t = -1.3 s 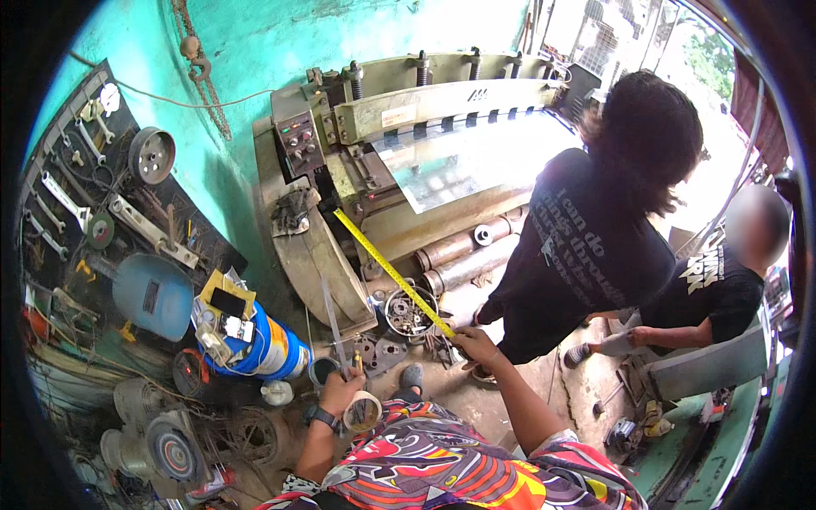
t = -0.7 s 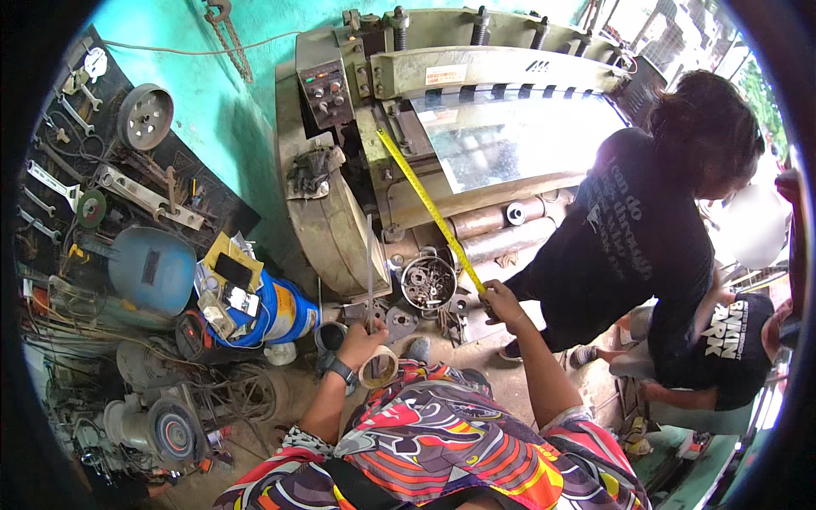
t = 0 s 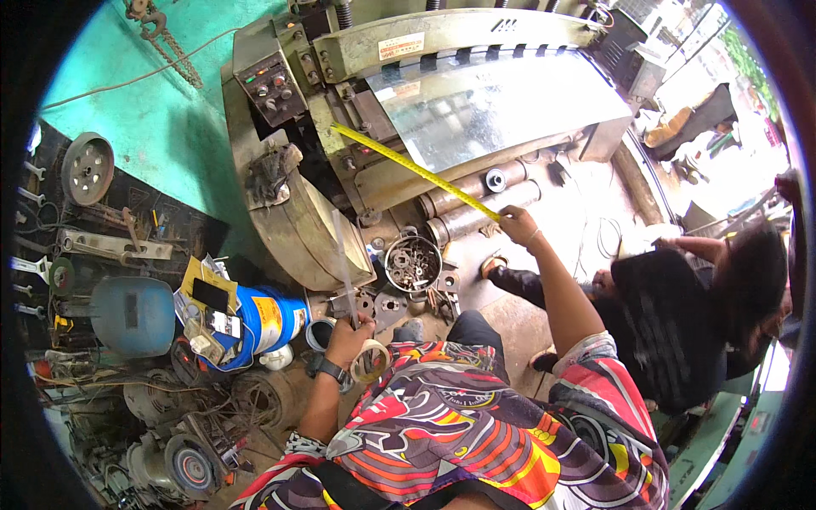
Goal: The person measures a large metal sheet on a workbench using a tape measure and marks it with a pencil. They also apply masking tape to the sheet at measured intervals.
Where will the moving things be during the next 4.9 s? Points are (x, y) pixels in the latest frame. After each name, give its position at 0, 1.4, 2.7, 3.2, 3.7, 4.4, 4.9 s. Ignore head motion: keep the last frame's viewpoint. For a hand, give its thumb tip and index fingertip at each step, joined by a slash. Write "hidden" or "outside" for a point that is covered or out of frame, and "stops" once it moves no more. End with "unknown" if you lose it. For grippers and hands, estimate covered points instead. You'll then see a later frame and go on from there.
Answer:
yellow and black tape measure: (506, 222) (550, 139) (599, 133) stops
steel try square: (345, 270) (482, 105) (513, 101) stops
masking tape roll: (369, 362) hidden (531, 119) (535, 122) (539, 125) (561, 108) (561, 108)
yellow and black pencil: hidden (462, 112) (546, 118) (543, 110) (530, 111) hidden hidden
left hand: (373, 324)/(371, 325) (461, 118)/(453, 115) (543, 122)/(538, 116) (541, 116)/(537, 106) (526, 119)/(525, 108) (460, 166)/(451, 191) (433, 190)/(437, 196)
right hand: (498, 221)/(498, 218) (545, 146)/(542, 143) (588, 136)/(589, 138) (589, 140)/(588, 137) (588, 139)/(586, 131) (590, 133)/(588, 131) (593, 132)/(589, 128)

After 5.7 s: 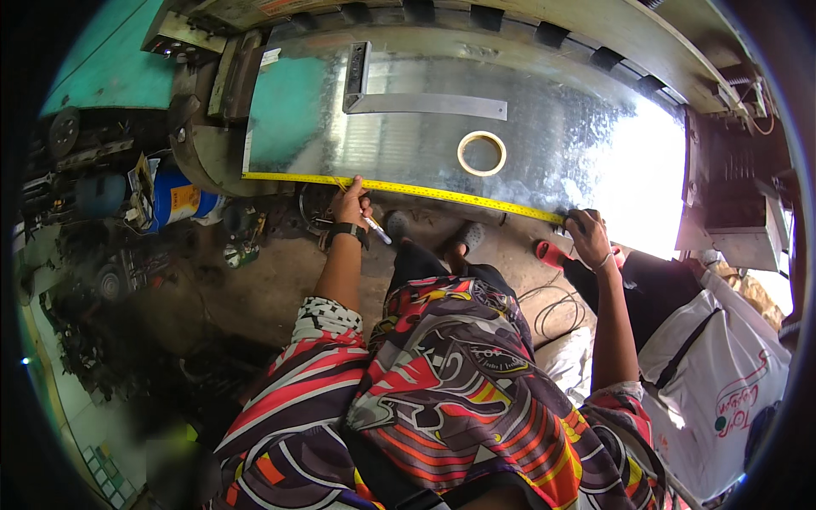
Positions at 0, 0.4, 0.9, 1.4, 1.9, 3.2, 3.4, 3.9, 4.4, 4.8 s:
yellow and black pencil: hidden (351, 192) (412, 233) (459, 250) (540, 230) (508, 210) (508, 209) (508, 209) (507, 208) (550, 217)
white marker pen: (377, 229) (391, 236) (437, 265) (435, 293) (443, 289) (457, 256) (457, 256) (457, 256) (456, 256) (451, 261)
left hand: (358, 175)/(358, 185) (366, 183)/(373, 189) (407, 209)/(420, 210) (428, 230)/(437, 225) (447, 212)/(456, 226) (457, 192)/(459, 202) (454, 189)/(459, 205) (457, 197)/(461, 201) (453, 190)/(459, 203) (454, 191)/(456, 203)
right hand: (565, 227)/(566, 216) (560, 222)/(571, 205) (531, 232)/(540, 217) (487, 266)/(486, 260) (495, 210)/(491, 211) (475, 197)/(483, 204) (474, 196)/(483, 203) (472, 196)/(485, 203) (471, 195)/(487, 203) (515, 180)/(509, 174)

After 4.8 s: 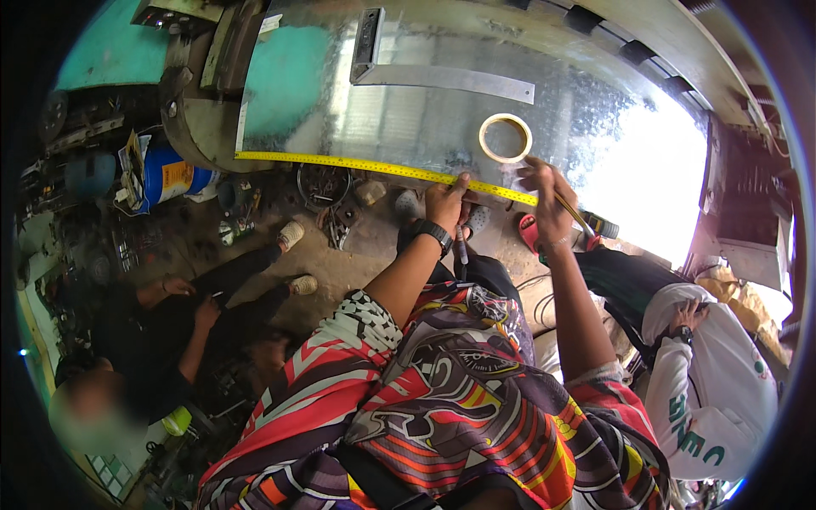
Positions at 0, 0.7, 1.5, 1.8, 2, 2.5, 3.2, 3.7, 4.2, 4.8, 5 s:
yellow and black tape measure: (602, 227) (585, 229) (446, 238) (455, 223) (456, 212) (435, 198) (430, 195) (426, 197) stops
yellow and black pencil: (570, 210) (578, 250) (511, 266) (547, 224) (551, 221) (565, 223) (588, 250) (569, 235) (555, 231) stops
white marker pen: (460, 249) (443, 247) hidden hidden hidden hidden hidden (360, 172) stops
left hand: (467, 174)/(467, 187) (456, 179)/(457, 187) (478, 205)/(457, 210) (489, 202)/(466, 202) (490, 198)/(468, 193) (465, 188)/(447, 176) (460, 176)/(446, 163) (450, 174)/(438, 167) stops
right hand: (536, 168)/(529, 161) (564, 244)/(575, 227) (518, 235)/(527, 227) (544, 206)/(544, 198) (554, 204)/(557, 193) (572, 205)/(575, 193) (593, 219)/(597, 206) (540, 211)/(545, 214) (524, 206)/(532, 209) stops

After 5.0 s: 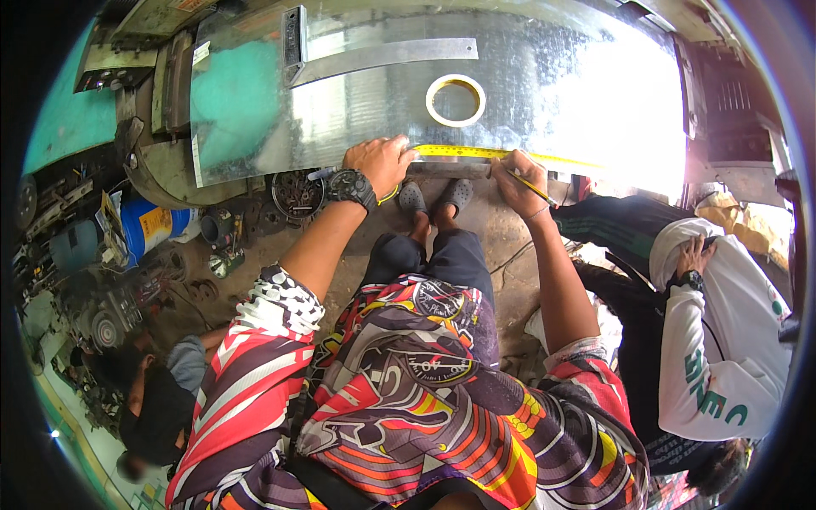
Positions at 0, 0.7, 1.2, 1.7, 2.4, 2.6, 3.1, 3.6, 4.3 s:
yellow and black tape measure: (388, 186) (389, 185) (386, 254) (384, 206) (315, 113) stops
masking tape roll: (455, 101) (455, 101) (455, 101) (455, 101) (482, 147) (468, 180) (477, 194) (478, 223) (448, 229)
yellow and black pencil: (529, 186) (536, 183) (576, 217) (542, 203) (514, 228) (495, 268) (495, 306) (515, 310) (501, 308)
white marker pen: (321, 173) (323, 173) hidden hidden hidden hidden (405, 254) hidden hidden
left hand: (413, 152)/(402, 146) (415, 154)/(402, 150) (439, 230)/(409, 226) (419, 156)/(391, 145) (397, 107)/(389, 77) (457, 207)/(465, 135) (454, 160)/(464, 181) (457, 244)/(467, 177) (437, 234)/(462, 196)
right hand: (493, 165)/(505, 170) (503, 158)/(508, 161) (554, 190)/(560, 181) (517, 145)/(518, 123) (477, 175)/(479, 164) (459, 219)/(461, 201) (467, 248)/(485, 220) (489, 253)/(488, 230) (483, 258)/(468, 231)

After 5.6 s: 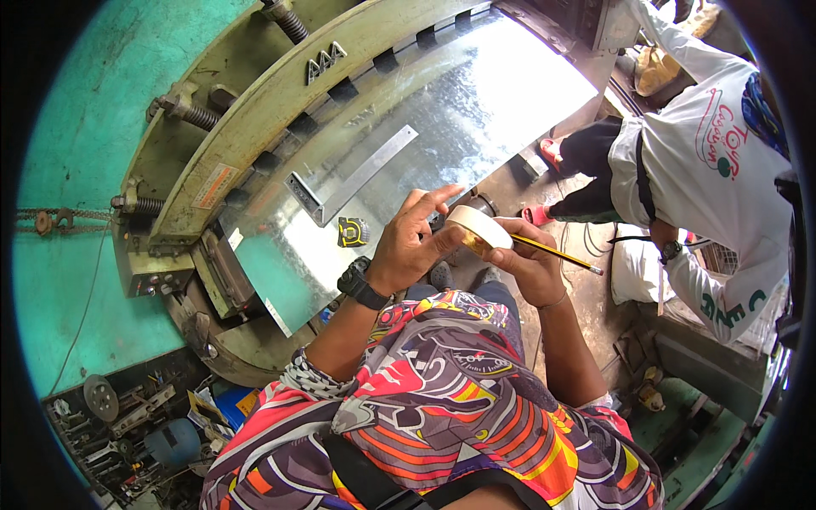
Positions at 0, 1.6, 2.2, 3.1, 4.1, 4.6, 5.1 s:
masking tape roll: (479, 229) (475, 239) (474, 230) (463, 206) (449, 207) (465, 209) (486, 218)
yellow and black pencil: (555, 252) (552, 266) (547, 261) (521, 271) (504, 277) (517, 271) (500, 279)
left hand: (460, 227)/(455, 192) (462, 242)/(459, 208) (464, 239)/(458, 213) (475, 241)/(470, 219) (466, 242)/(461, 220) (471, 240)/(462, 209) (462, 224)/(463, 214)
right hand: (495, 254)/(487, 224) (490, 263)/(487, 231) (496, 255)/(496, 221) (489, 232)/(500, 214) (476, 236)/(480, 226) (477, 230)/(471, 219) (470, 244)/(476, 226)

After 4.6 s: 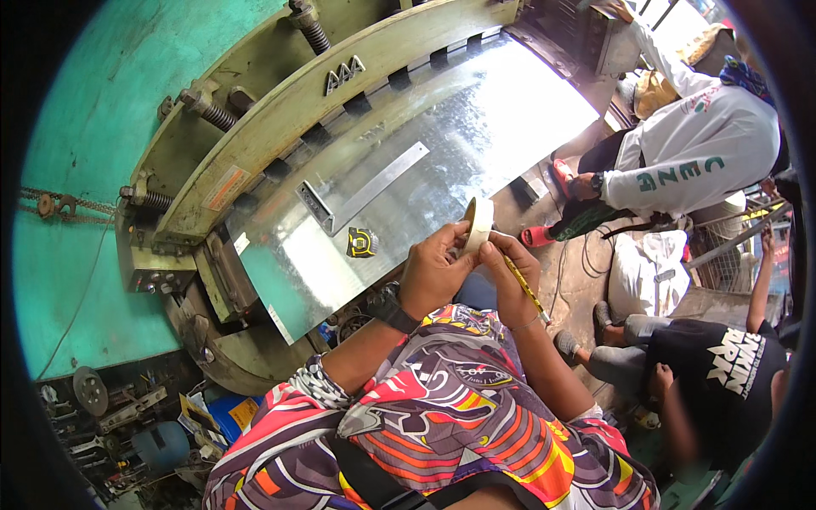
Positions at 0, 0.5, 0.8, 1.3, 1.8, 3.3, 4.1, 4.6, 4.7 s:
masking tape roll: (477, 226) (496, 234) (497, 236) (480, 267) (473, 284) (488, 337) (479, 345) stops
yellow and black pencil: (524, 286) (508, 294) (504, 293) (518, 290) (516, 300) (529, 324) (514, 341) stops
left hand: (481, 255)/(474, 225) (473, 239)/(475, 230) (473, 242)/(469, 237) (472, 267)/(468, 257) (460, 272)/(457, 273) (455, 330)/(455, 329) (447, 335)/(449, 333) (451, 347)/(452, 345) (448, 344)/(449, 343)
right hand: (488, 246)/(482, 235) (479, 259)/(486, 242) (482, 268)/(485, 246) (487, 270)/(483, 260) (476, 293)/(477, 283) (490, 339)/(504, 347) (480, 345)/(491, 356) stops

